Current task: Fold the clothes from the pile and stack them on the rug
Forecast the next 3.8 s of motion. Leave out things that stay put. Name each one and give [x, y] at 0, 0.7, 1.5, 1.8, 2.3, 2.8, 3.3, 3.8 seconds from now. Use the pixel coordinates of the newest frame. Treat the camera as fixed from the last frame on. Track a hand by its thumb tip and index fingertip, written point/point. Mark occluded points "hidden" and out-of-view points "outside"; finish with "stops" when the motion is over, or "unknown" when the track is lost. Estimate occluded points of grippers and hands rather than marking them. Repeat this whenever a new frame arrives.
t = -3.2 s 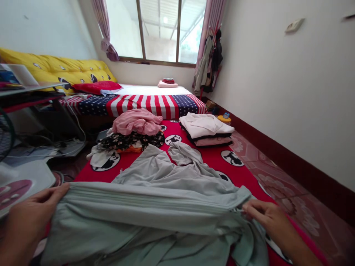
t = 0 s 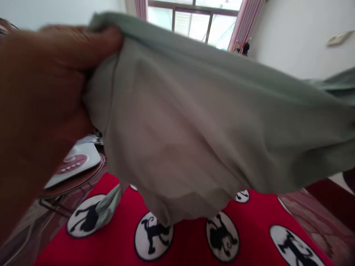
pale green zip jacket: hidden [181, 179] [177, 180] [174, 168] [182, 181] [176, 189] [181, 174] [177, 172]

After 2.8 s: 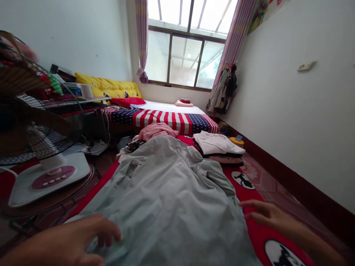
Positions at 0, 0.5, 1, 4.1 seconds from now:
pale green zip jacket: [169, 203] [175, 186] [172, 183] [191, 162]
left hand: [99, 258]/[117, 238] [171, 190]/[174, 181] [168, 190]/[169, 189] unknown

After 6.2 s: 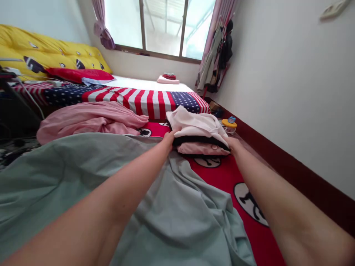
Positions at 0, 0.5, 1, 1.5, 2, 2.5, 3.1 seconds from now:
pale green zip jacket: [147, 211] [147, 211] [147, 211] outside [95, 257] outside outside

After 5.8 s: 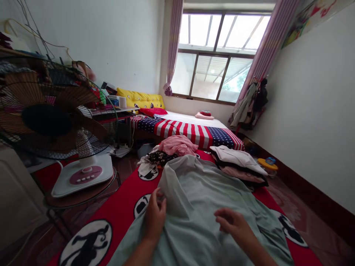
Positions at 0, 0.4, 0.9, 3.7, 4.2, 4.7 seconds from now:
pale green zip jacket: [200, 214] [192, 201] [192, 203] [205, 252] [221, 251] [221, 234]
left hand: [163, 198]/[160, 188] [166, 205]/[163, 188] [167, 210]/[170, 191] [149, 247]/[152, 238] outside [185, 218]/[187, 216]
right hand: [216, 217]/[214, 217] [186, 162]/[185, 154] [186, 155]/[187, 153] [228, 128]/[224, 129] [263, 156]/[258, 155] [237, 189]/[241, 188]

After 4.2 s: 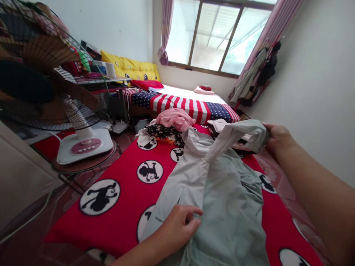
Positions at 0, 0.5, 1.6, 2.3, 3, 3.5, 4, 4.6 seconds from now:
pale green zip jacket: [211, 196] [212, 187] [198, 169] [209, 177] [211, 180] [210, 178] [210, 172] [205, 175]
left hand: [201, 222]/[204, 216] [182, 176]/[184, 175] [173, 179]/[172, 184] [190, 158]/[194, 156] [184, 157]/[190, 156] [200, 154]/[201, 150] [195, 138]/[201, 143] [192, 152]/[191, 149]
right hand: [259, 124]/[254, 123] [230, 154]/[233, 154] [192, 122]/[191, 126] [235, 173]/[232, 168] unknown

